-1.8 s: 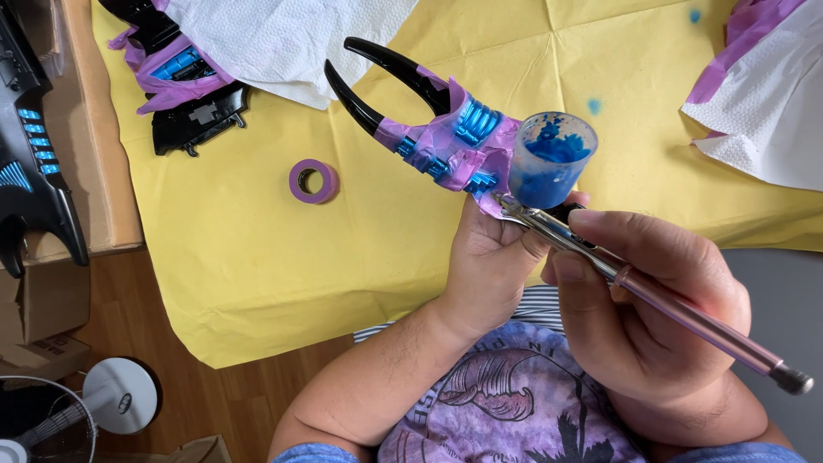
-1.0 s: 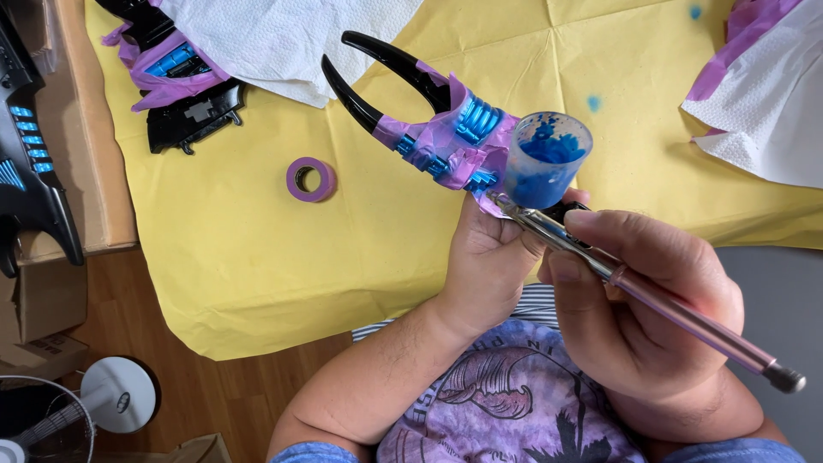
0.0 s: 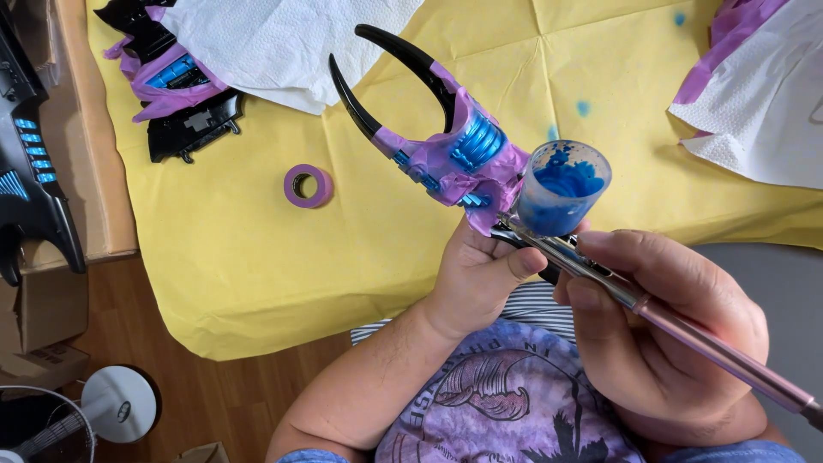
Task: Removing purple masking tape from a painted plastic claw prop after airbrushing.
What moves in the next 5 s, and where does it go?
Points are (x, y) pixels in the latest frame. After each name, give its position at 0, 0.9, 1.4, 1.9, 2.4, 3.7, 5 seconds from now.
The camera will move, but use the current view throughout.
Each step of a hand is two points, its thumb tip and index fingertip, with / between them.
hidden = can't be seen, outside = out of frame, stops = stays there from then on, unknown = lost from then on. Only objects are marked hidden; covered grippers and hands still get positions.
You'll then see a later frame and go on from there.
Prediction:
black claw prop with purple masking and blue details: (457, 157) (459, 160) (465, 158) (455, 146) (472, 158) (480, 141) (510, 145)
pink and silver airbrush with blue paint cup: (615, 286) (600, 284) (727, 260) (741, 256) (716, 252) (760, 223) (785, 231)
left hand: (547, 257)/(555, 209) (552, 256)/(569, 218) (501, 230)/(523, 202) (485, 229)/(509, 211) (498, 228)/(516, 215) (476, 219)/(485, 203) (448, 225)/(439, 172)
right hand: (582, 279)/(593, 238) (563, 281)/(585, 250) (710, 252)/(742, 213) (704, 246)/(733, 202) (675, 245)/(700, 201) (739, 217)/(781, 194) (766, 225)/(799, 199)

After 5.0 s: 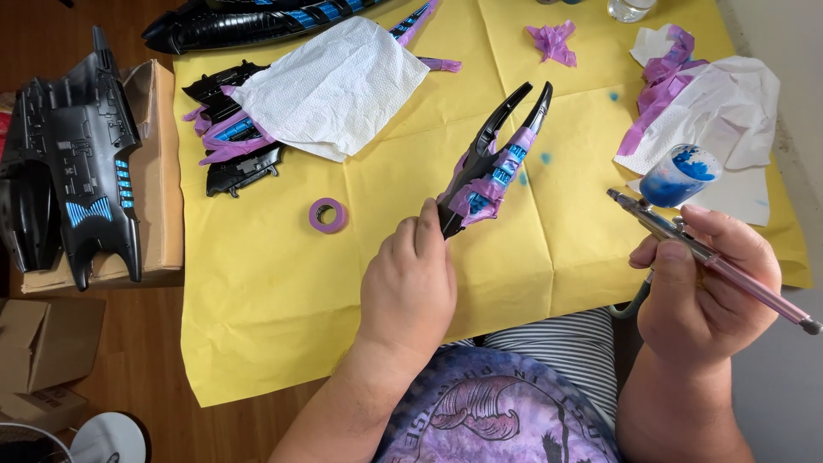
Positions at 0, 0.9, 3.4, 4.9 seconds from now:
black claw prop with purple masking and blue details: (482, 184) (467, 177) (463, 187) (482, 188)
left hand: (436, 245)/(429, 204) (443, 226)/(453, 226) (432, 238)/(449, 237) (436, 232)/(430, 198)
right hand: (676, 241)/(691, 220) (681, 242)/(699, 221) outside (530, 194)/(528, 197)

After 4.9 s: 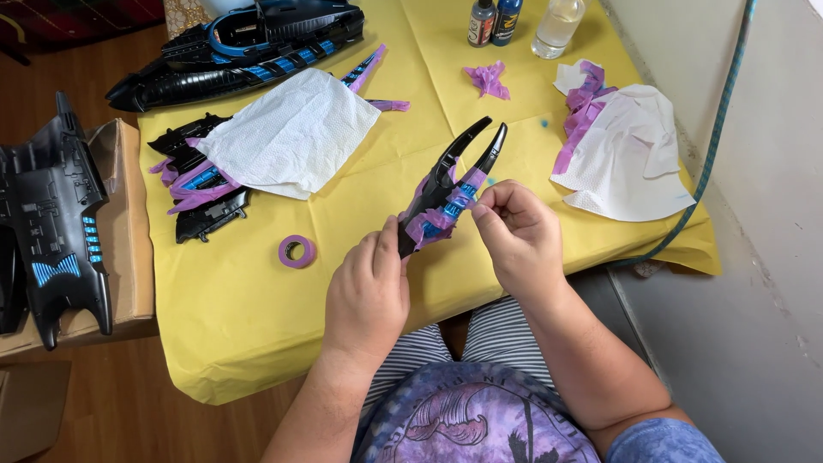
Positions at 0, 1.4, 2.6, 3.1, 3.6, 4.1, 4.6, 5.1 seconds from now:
black claw prop with purple masking and blue details: (437, 208) (389, 212) (401, 224) (399, 222) (393, 224) (395, 225) (399, 226) (371, 220)
small blue-stained piece of purple tape: (471, 203) (504, 222) (439, 193) (439, 193) (463, 179) (440, 199) (429, 204) (459, 190)
left hand: (400, 252)/(392, 221) (375, 258)/(392, 261) (385, 268)/(404, 273) (383, 268)/(403, 271) (377, 270)/(398, 278) (378, 272)/(400, 279) (381, 271)/(405, 276) (366, 267)/(392, 264)
right hand: (480, 210)/(479, 213) (512, 230)/(528, 231) (451, 191)/(472, 158) (451, 194)/(471, 158) (472, 184)/(488, 152) (454, 201)/(478, 165) (440, 206)/(467, 168) (472, 194)/(482, 170)

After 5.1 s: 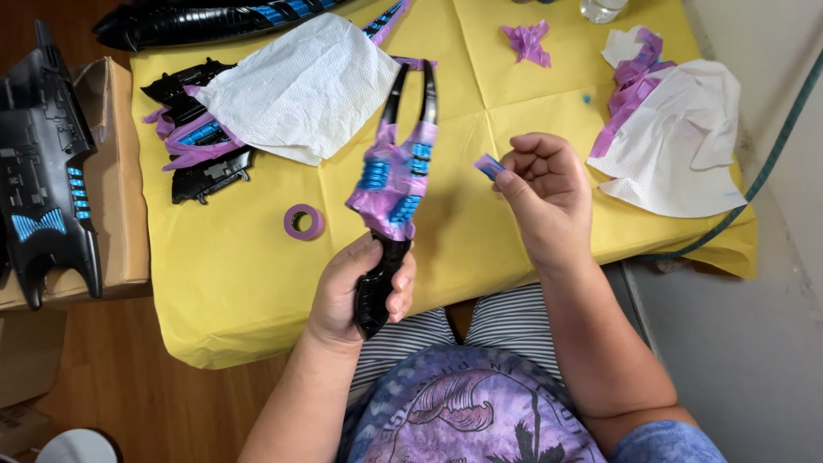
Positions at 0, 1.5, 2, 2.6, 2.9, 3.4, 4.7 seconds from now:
black claw prop with purple masking and blue details: (390, 193) (381, 246) (410, 244) (422, 235) (422, 233) (427, 230) (432, 235)
small blue-stained piece of purple tape: (489, 166) (548, 184) stops
left hand: (382, 245)/(409, 243) (399, 292)/(415, 312) (407, 298)/(434, 307) (416, 292)/(446, 306) (413, 286)/(443, 298) (418, 285)/(451, 296) (422, 289)/(451, 304)
right hand: (505, 172)/(519, 145) (427, 263)/(429, 247) (455, 246)/(457, 256) (467, 246)/(471, 247) (461, 243)/(472, 226) (471, 242)/(473, 236) (511, 244)/(522, 216)

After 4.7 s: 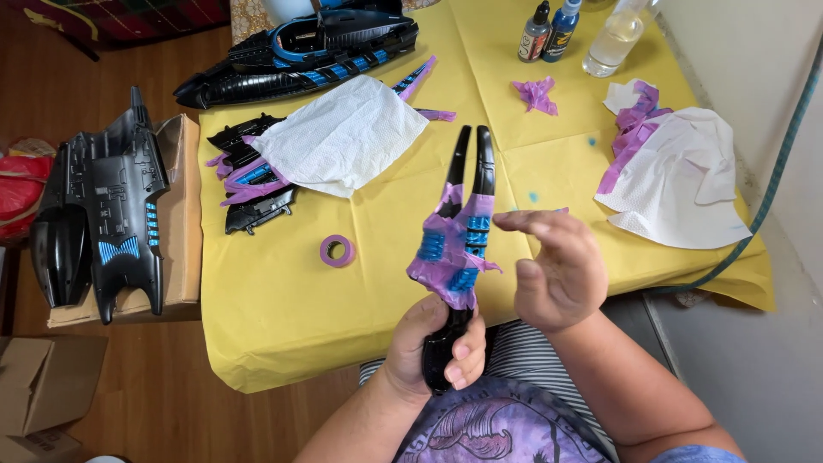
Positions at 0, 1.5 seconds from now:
left hand: (446, 305)/(472, 319) (449, 295)/(474, 297)
right hand: (524, 263)/(533, 239) (504, 248)/(503, 255)

